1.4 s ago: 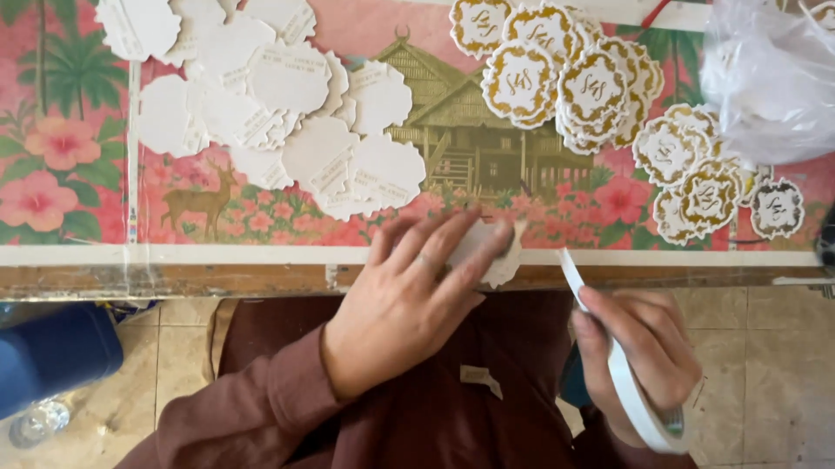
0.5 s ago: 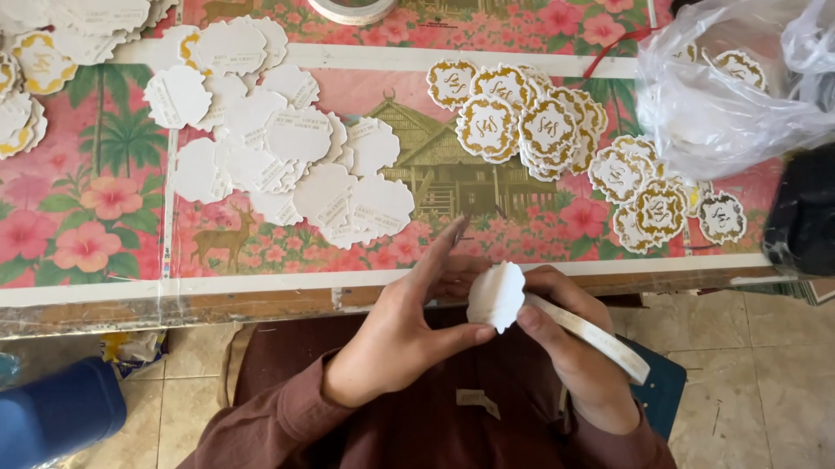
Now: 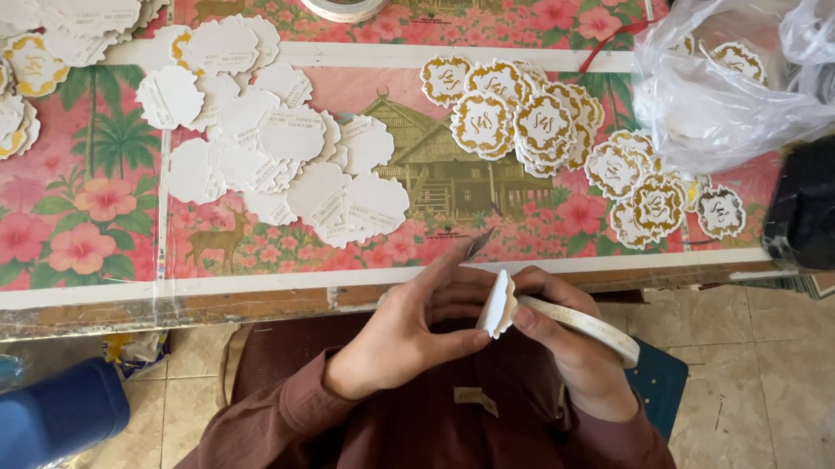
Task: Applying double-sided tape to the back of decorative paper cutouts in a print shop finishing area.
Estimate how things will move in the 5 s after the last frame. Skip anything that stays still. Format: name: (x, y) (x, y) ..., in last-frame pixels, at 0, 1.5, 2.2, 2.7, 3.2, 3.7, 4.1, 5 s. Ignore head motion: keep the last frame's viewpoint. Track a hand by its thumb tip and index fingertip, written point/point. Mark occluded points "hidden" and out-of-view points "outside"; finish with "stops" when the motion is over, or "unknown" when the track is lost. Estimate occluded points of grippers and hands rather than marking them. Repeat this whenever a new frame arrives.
white double-sided tape roll: (587, 331) (614, 340) (568, 355) (584, 363) (560, 409) (615, 399) (597, 351) (632, 354)
scalloped paper cutout: (496, 305) (459, 269) (464, 264) (468, 265) (471, 267) (471, 273) (466, 272) (344, 186)
left hand: (490, 339)/(482, 236) (443, 287)/(466, 244) (419, 303)/(449, 269) (463, 319)/(466, 281) (460, 305)/(482, 267) (462, 282)/(472, 229) (458, 272)/(465, 227) (474, 262)/(518, 215)
right hand: (516, 308)/(506, 295) (533, 288)/(534, 249) (498, 292)/(500, 261) (522, 285)/(523, 267) (488, 339)/(482, 335) (559, 310)/(564, 292) (527, 280)/(525, 265) (570, 284)/(567, 270)

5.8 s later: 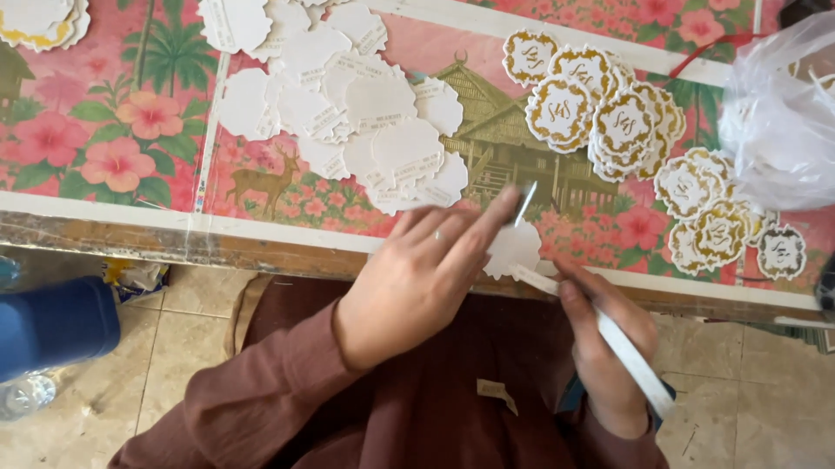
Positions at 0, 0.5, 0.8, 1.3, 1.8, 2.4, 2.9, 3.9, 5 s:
white double-sided tape roll: (635, 365) (650, 311) (642, 335) (610, 414) (687, 380) (683, 376) (699, 366) (698, 318) (621, 336)
scalloped paper cutout: (510, 249) (508, 245) (513, 240) (511, 246) (435, 211) hidden hidden hidden hidden
pile of white paper cutouts: (339, 104) (339, 104) (339, 104) (339, 104) (339, 104) outside outside stops
small stack of gold-printed cutouts: (579, 76) (579, 76) (579, 76) (579, 76) (579, 76) (579, 76) (556, 112) (576, 187) (482, 213)
left hand: (486, 246)/(513, 192) (468, 288)/(511, 263) (497, 291)/(527, 257) (508, 297)/(532, 253) (426, 248)/(461, 229) (304, 8)/outside (541, 139)/(580, 34) (565, 228)/(617, 114) (469, 281)/(475, 216)
right hand: (566, 285)/(562, 264) (552, 257)/(532, 241) (545, 266)/(551, 236) (537, 307)/(549, 336) (642, 320)/(661, 290) (642, 317)/(643, 275) (648, 297)/(635, 268) (635, 236)/(624, 207) (532, 272)/(559, 220)

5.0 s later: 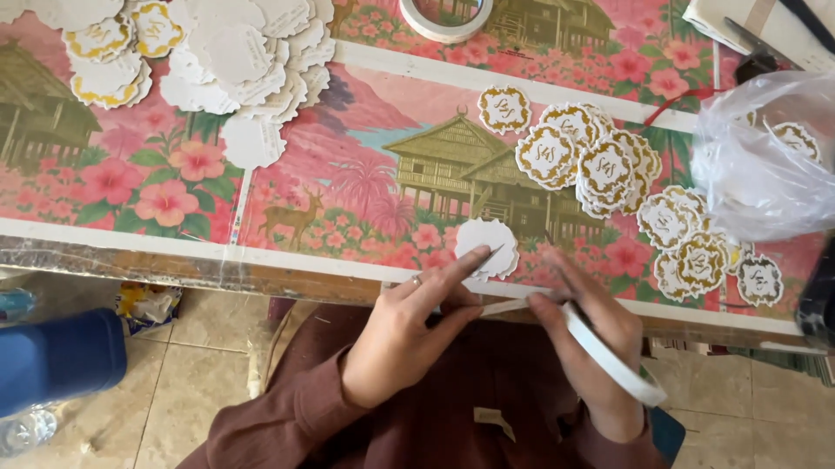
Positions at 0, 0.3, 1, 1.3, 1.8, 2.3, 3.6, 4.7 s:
white double-sided tape roll: (616, 358) (658, 334) (622, 307) (631, 306) (627, 302) (595, 321) (618, 362) (604, 347)
left hand: (477, 310)/(482, 252) (449, 269)/(435, 217) (443, 282)/(479, 251) (445, 282)/(480, 249) (443, 283)/(476, 250) (461, 285)/(500, 260) (509, 283)/(520, 250) (476, 252)/(476, 187)
right hand: (534, 301)/(555, 254) (581, 271)/(586, 246) (538, 258)/(532, 236) (542, 260)/(535, 240) (539, 254)/(528, 236) (517, 256)/(523, 249) (578, 286)/(588, 277) (557, 263)/(557, 258)

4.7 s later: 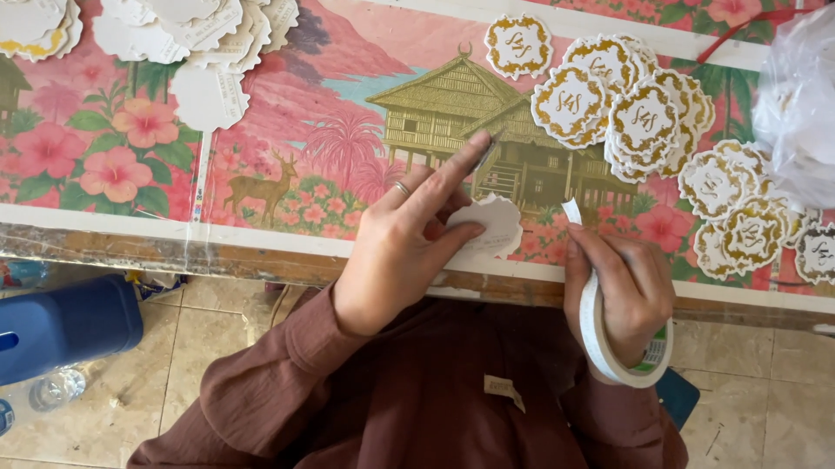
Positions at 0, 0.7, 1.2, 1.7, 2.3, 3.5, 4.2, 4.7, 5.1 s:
white double-sided tape roll: (626, 335) (624, 332) (635, 330) (609, 290) (622, 298) (638, 322) (670, 336) (707, 334) (679, 321)
small stack of gold-printed cutouts: (491, 228) (494, 236) (494, 236) (494, 236) (493, 221) (494, 221) (460, 150) stops
scalloped paper cutout: (485, 227) (483, 208) (479, 217) (485, 224) (485, 239) (343, 123) (318, 102) (282, 55) (282, 55)
left hand: (477, 223)/(475, 143) (460, 193)/(477, 130) (464, 199)/(452, 101) (471, 210)/(472, 129) (473, 216)/(475, 127) (491, 250)/(500, 161) (347, 127)/(342, 104) (508, 277)/(548, 240) (508, 292)/(547, 260)
right hand: (575, 235)/(574, 229) (572, 235)/(574, 232) (584, 244)/(596, 224) (526, 210)/(537, 208) (530, 227)/(529, 206) (568, 225)/(592, 229) (636, 241)/(656, 219) (608, 262)/(612, 221) (574, 255)/(567, 215)

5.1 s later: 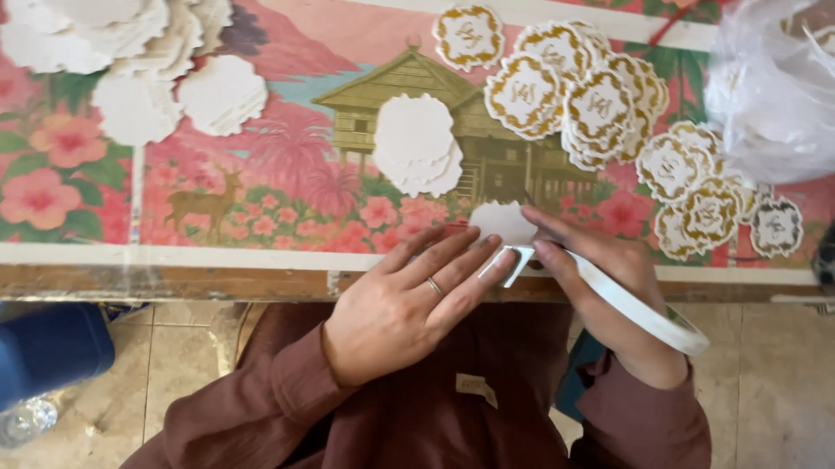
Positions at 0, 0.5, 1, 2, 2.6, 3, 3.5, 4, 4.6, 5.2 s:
white double-sided tape roll: (642, 310) (650, 327) (680, 405) (642, 373) (652, 346) (647, 361) (591, 385) (629, 326) (582, 333) (632, 350)
scalloped paper cutout: (502, 229) (500, 231) (505, 233) (218, 96) stops
scalloped paper cutout: (414, 128) (414, 128) (414, 128) (415, 132) (415, 131) (445, 256) (439, 261) (435, 270) (444, 267) (454, 265)
left hand: (472, 295)/(508, 260) (523, 316)/(513, 251) (494, 292)/(526, 253) (398, 167)/(414, 61) (386, 104)/outside (462, 280)/(534, 299) (450, 339)/(449, 271) (434, 285)/(438, 233) (433, 282)/(451, 237) (446, 320)/(473, 285)
right hand: (538, 251)/(528, 209) (553, 254)/(554, 233) (633, 312)/(647, 300) (579, 289)/(583, 276) (604, 283)/(616, 259) (605, 288)/(614, 267) (506, 316)/(528, 267) (527, 266)/(526, 236) (476, 270)/(475, 249) (522, 287)/(549, 220)

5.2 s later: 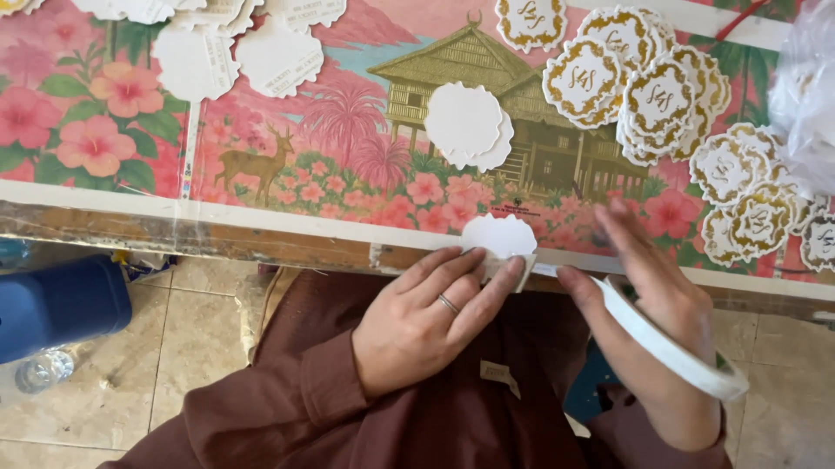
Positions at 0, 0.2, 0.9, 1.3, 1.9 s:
white double-sided tape roll: (676, 345) (656, 343) (663, 385) (651, 363) (637, 348)
scalloped paper cutout: (498, 246) (493, 244) (228, 64) (272, 109) (272, 109)
left hand: (486, 300)/(518, 267) (499, 304)/(504, 261) (269, 68)/(292, 25) (450, 166)/(480, 69) (454, 137)/(492, 53)
right hand: (563, 275)/(599, 209) (557, 263)/(564, 238) (634, 291)/(641, 280) (593, 263)/(602, 251) (572, 250)/(579, 240)

